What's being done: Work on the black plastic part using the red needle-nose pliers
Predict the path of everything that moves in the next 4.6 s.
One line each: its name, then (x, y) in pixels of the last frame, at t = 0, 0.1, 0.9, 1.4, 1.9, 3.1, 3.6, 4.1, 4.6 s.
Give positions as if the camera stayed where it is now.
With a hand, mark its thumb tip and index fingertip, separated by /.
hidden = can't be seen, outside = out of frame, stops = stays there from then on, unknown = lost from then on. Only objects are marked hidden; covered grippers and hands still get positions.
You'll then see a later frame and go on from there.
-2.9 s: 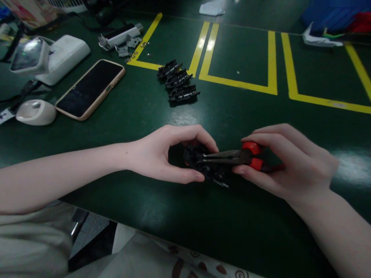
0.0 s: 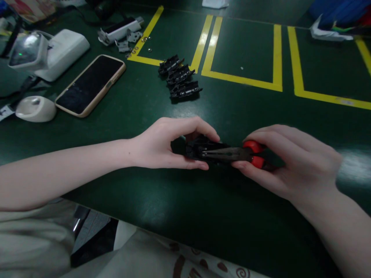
left hand: (207, 172)/(217, 146) (208, 171)/(219, 142) (208, 173)/(225, 147) (206, 170)/(221, 144) (205, 167)/(220, 143) (205, 172)/(222, 147) (204, 168)/(221, 144) (204, 173)/(223, 149) (207, 174)/(224, 151)
right hand: (231, 160)/(243, 147) (231, 160)/(243, 147) (239, 161)/(250, 144) (257, 145)/(244, 142) (261, 143)/(251, 143) (258, 142)/(247, 147) (263, 141)/(250, 144) (258, 142)/(246, 146) (259, 143)/(248, 146)

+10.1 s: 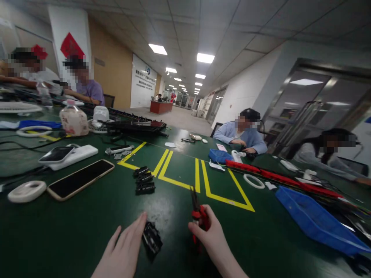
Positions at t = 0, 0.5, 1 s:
red needle-nose pliers: (197, 214) (189, 225) (189, 223)
right hand: (187, 221)/(194, 217) (188, 231)/(185, 216) (187, 230)/(184, 213)

